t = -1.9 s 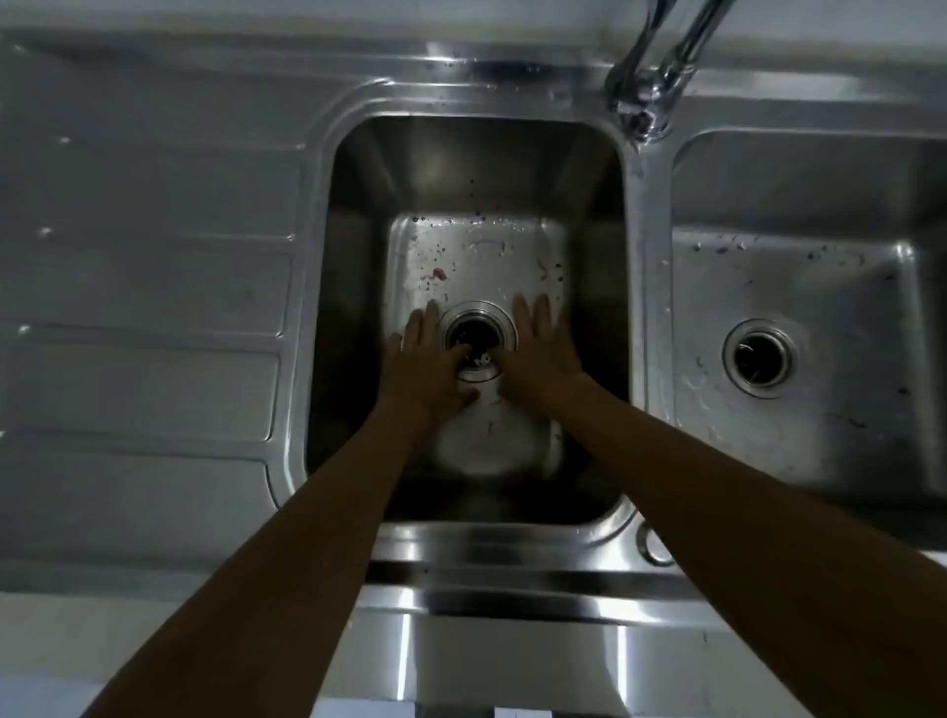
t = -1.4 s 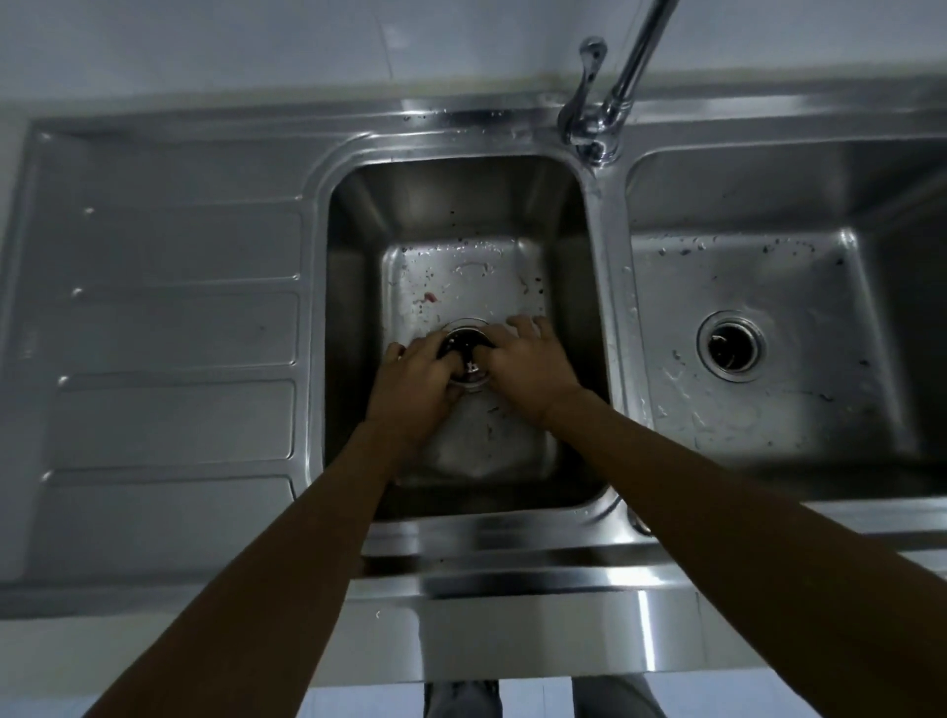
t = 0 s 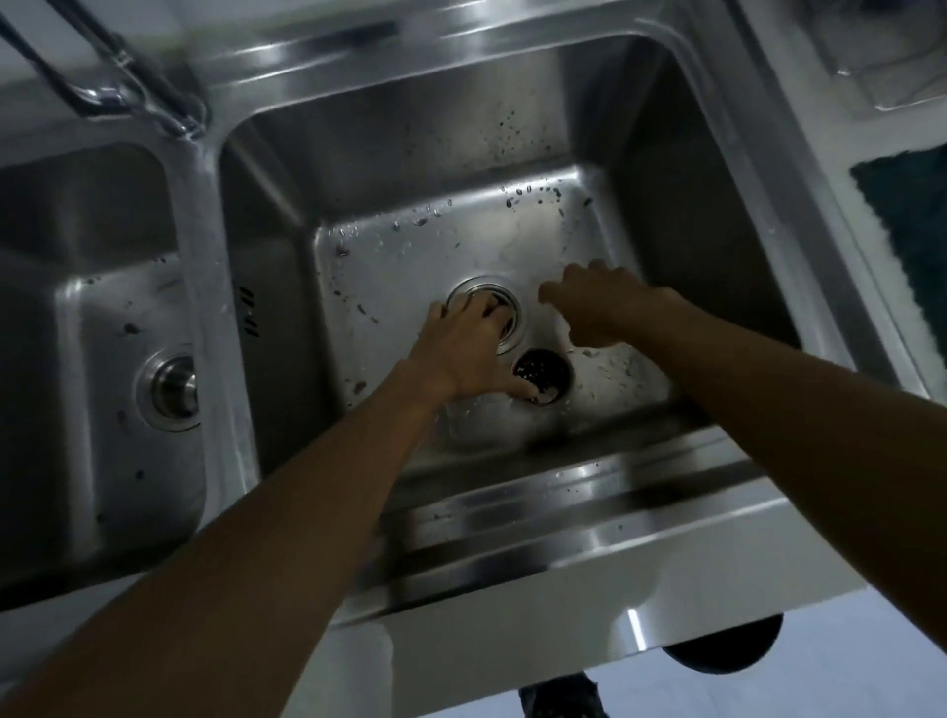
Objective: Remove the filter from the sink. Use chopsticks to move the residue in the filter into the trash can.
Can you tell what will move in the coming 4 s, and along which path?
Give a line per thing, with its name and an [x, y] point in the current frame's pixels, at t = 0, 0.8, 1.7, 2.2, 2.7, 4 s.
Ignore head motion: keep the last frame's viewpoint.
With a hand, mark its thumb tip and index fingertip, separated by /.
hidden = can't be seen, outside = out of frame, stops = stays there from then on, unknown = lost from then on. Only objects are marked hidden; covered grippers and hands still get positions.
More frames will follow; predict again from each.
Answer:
perforated metal sink filter cup: [487, 311] [479, 315] [492, 313] [482, 351] hidden [714, 348]
left hand: [535, 389]/[507, 314] [473, 349]/[464, 313] [531, 354]/[500, 266] outside/[871, 61] [845, 214]/[776, 102] [671, 400]/[664, 280]
right hand: [575, 334]/[545, 292] [493, 330]/[493, 302] [495, 325]/[487, 278] outside outside outside

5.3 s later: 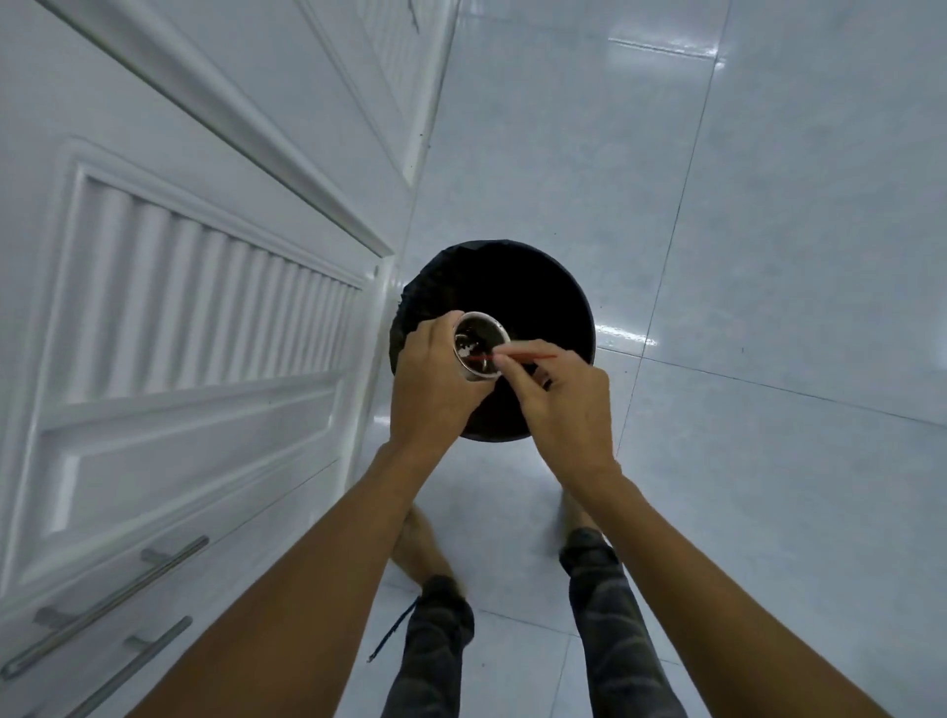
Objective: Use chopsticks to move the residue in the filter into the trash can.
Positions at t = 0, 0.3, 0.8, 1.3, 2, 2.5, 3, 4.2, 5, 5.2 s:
perforated metal sink filter cup: [479, 345] [474, 341] [468, 333] [468, 345] [471, 367] [479, 368] [457, 349] [460, 356] [465, 365] [454, 375]
red chopstick: [515, 357] [504, 353] [510, 352] [507, 359] [527, 376] [546, 372] [523, 355] [527, 361] [511, 384] [514, 382]
left hand: [501, 373]/[459, 315] [490, 372]/[456, 310] [477, 371]/[456, 301] [483, 371]/[448, 297] [479, 392]/[462, 331] [488, 396]/[473, 332] [471, 387]/[459, 316] [480, 385]/[453, 330] [482, 396]/[453, 336] [475, 399]/[442, 344]
right hand: [503, 356]/[498, 346] [493, 353]/[490, 341] [503, 349]/[501, 339] [511, 360]/[508, 348] [512, 376]/[508, 367] [538, 368]/[534, 364] [514, 353]/[507, 349] [514, 356]/[506, 357] [505, 382]/[506, 369] [510, 382]/[507, 373]

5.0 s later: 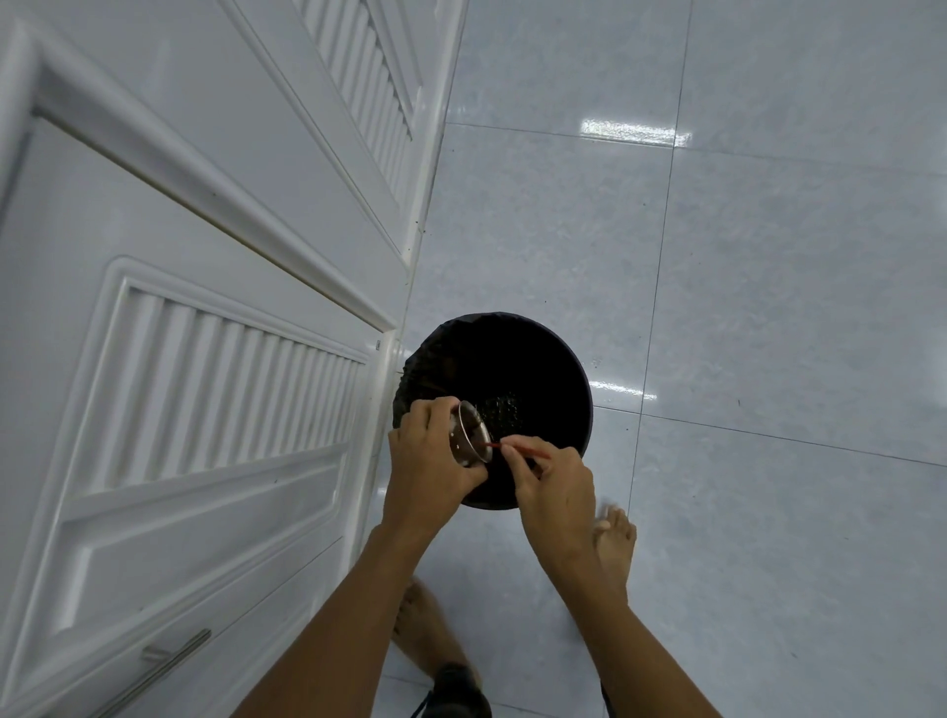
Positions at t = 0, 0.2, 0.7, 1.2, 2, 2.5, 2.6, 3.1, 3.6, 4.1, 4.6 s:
perforated metal sink filter cup: [468, 434] [457, 443] [461, 453] [453, 458] [405, 377] hidden hidden outside outside stops
red chopstick: [513, 450] [516, 448] [515, 452] [514, 446] [618, 347] hidden hidden hidden hidden hidden hidden
left hand: [485, 464]/[455, 406] [478, 467]/[444, 413] [481, 478]/[452, 434] [475, 482]/[452, 445] [467, 412]/[376, 346] unknown
right hand: [507, 448]/[507, 435] [512, 448]/[508, 440] [506, 451]/[499, 445] [513, 446]/[511, 441] [609, 333]/[594, 331] unknown

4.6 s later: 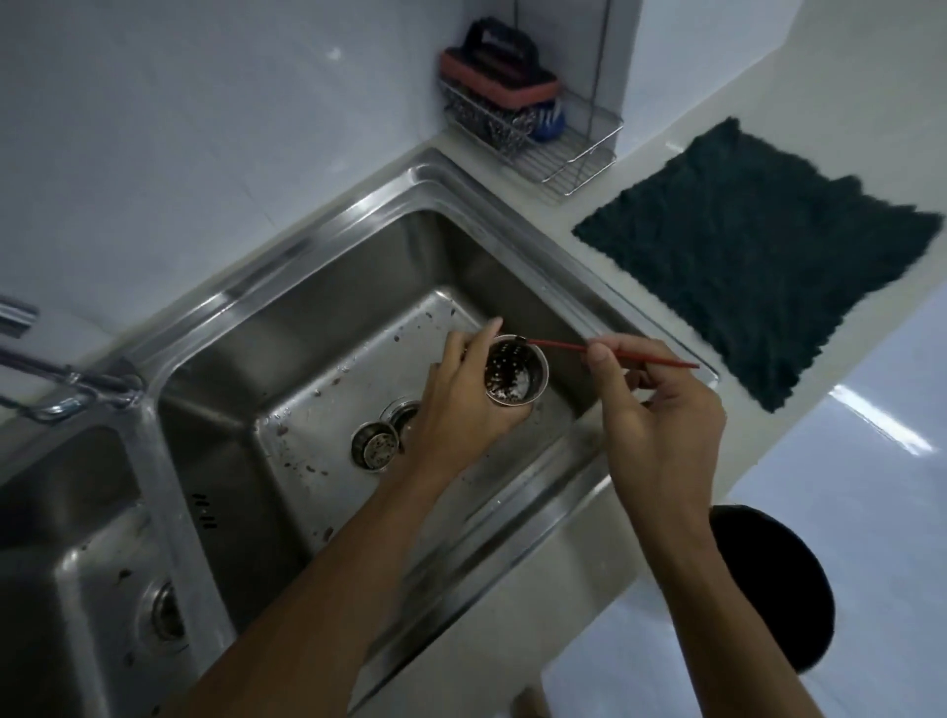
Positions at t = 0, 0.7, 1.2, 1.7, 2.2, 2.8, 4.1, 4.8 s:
perforated metal sink filter cup: [513, 370] outside [828, 569] [781, 575] [783, 580] [764, 585] [736, 595] [772, 588]
red chopstick: [608, 352] outside [887, 620] [840, 617] [827, 618] [813, 632] [783, 625] [823, 618]
left hand: [540, 406]/[499, 321] outside [842, 603]/[820, 544] [787, 606]/[774, 547] [794, 613]/[779, 554] [771, 612]/[765, 558] [747, 626]/[730, 570] [790, 621]/[772, 564]
right hand: [602, 348]/[595, 342] outside [878, 614]/[880, 601] [839, 616]/[832, 605] [821, 614]/[818, 602] [807, 624]/[800, 612] [781, 620]/[773, 612] [817, 612]/[811, 604]

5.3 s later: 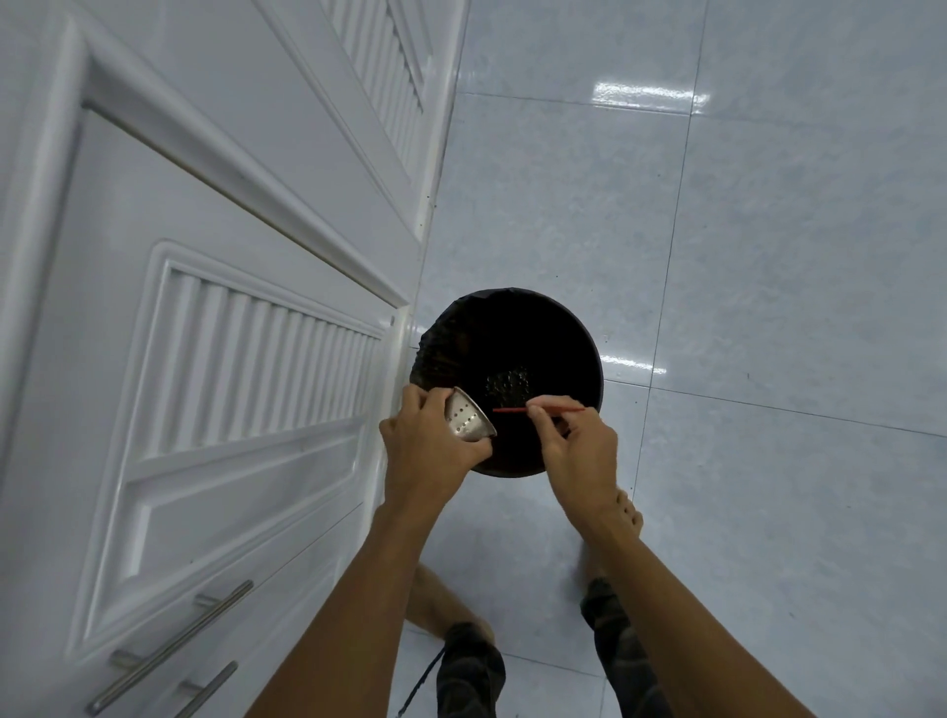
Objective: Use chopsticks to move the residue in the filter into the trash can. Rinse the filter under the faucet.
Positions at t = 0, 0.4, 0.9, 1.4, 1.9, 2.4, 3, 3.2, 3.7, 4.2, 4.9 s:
perforated metal sink filter cup: [468, 416] [472, 412] [119, 14] hidden outside outside hidden hidden hidden outside outside
red chopstick: [539, 410] [560, 392] hidden hidden hidden outside hidden hidden outside stops
left hand: [490, 439]/[453, 392] [503, 433]/[458, 389] [385, 95]/outside unknown
right hand: [536, 407]/[533, 400] [559, 387]/[556, 380] unknown

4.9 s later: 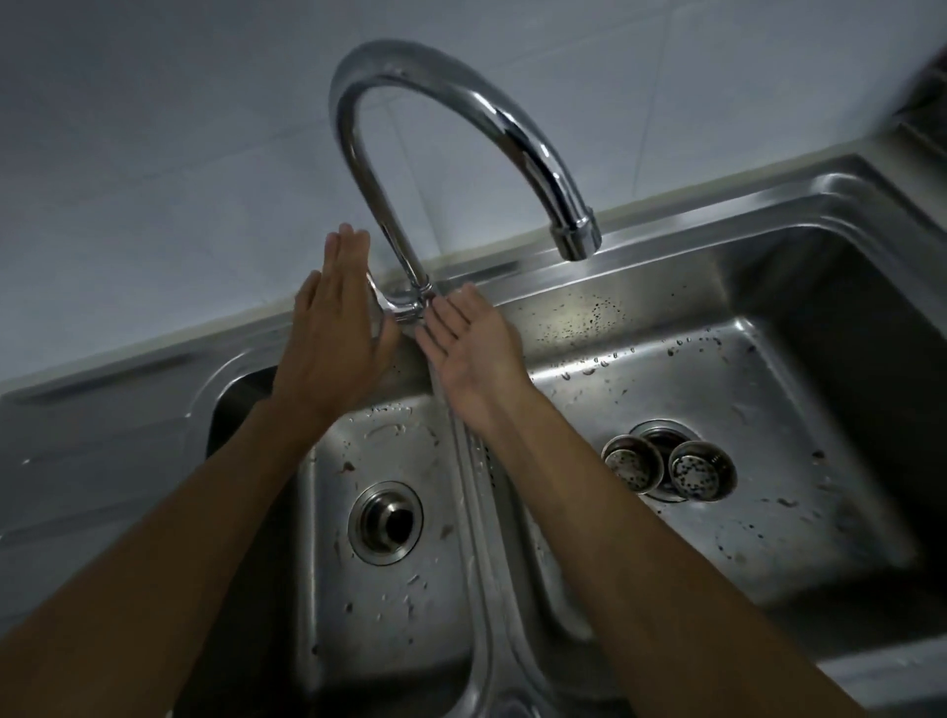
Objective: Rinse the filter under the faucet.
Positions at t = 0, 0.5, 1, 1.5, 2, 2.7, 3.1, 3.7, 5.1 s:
perforated metal sink filter cup: [700, 471] [694, 464] hidden hidden hidden [669, 459] [667, 457] [648, 440] [622, 562]
perforated metal sink filter cup: [630, 465] [630, 465] [626, 459] [627, 460] [632, 460] [748, 479] [758, 485] stops
chrome faucet lever handle: [376, 292] [368, 281] [368, 281] [368, 281] [368, 281] [368, 281] [368, 281] [368, 281] [356, 265]
left hand: [388, 313]/[352, 235] [542, 418]/[520, 372] [544, 417]/[524, 379] [554, 423]/[531, 374] [554, 418]/[515, 352] [549, 416]/[517, 361] [546, 416]/[516, 362] [544, 414]/[514, 363] [430, 303]/[370, 258]
right hand: [456, 289]/[444, 293] [650, 497]/[680, 475] [609, 480]/[633, 431] [604, 485]/[627, 422] [611, 484]/[636, 416] [727, 508]/[776, 448] [673, 479]/[668, 438] [655, 414]/[630, 446] [523, 432]/[525, 401]

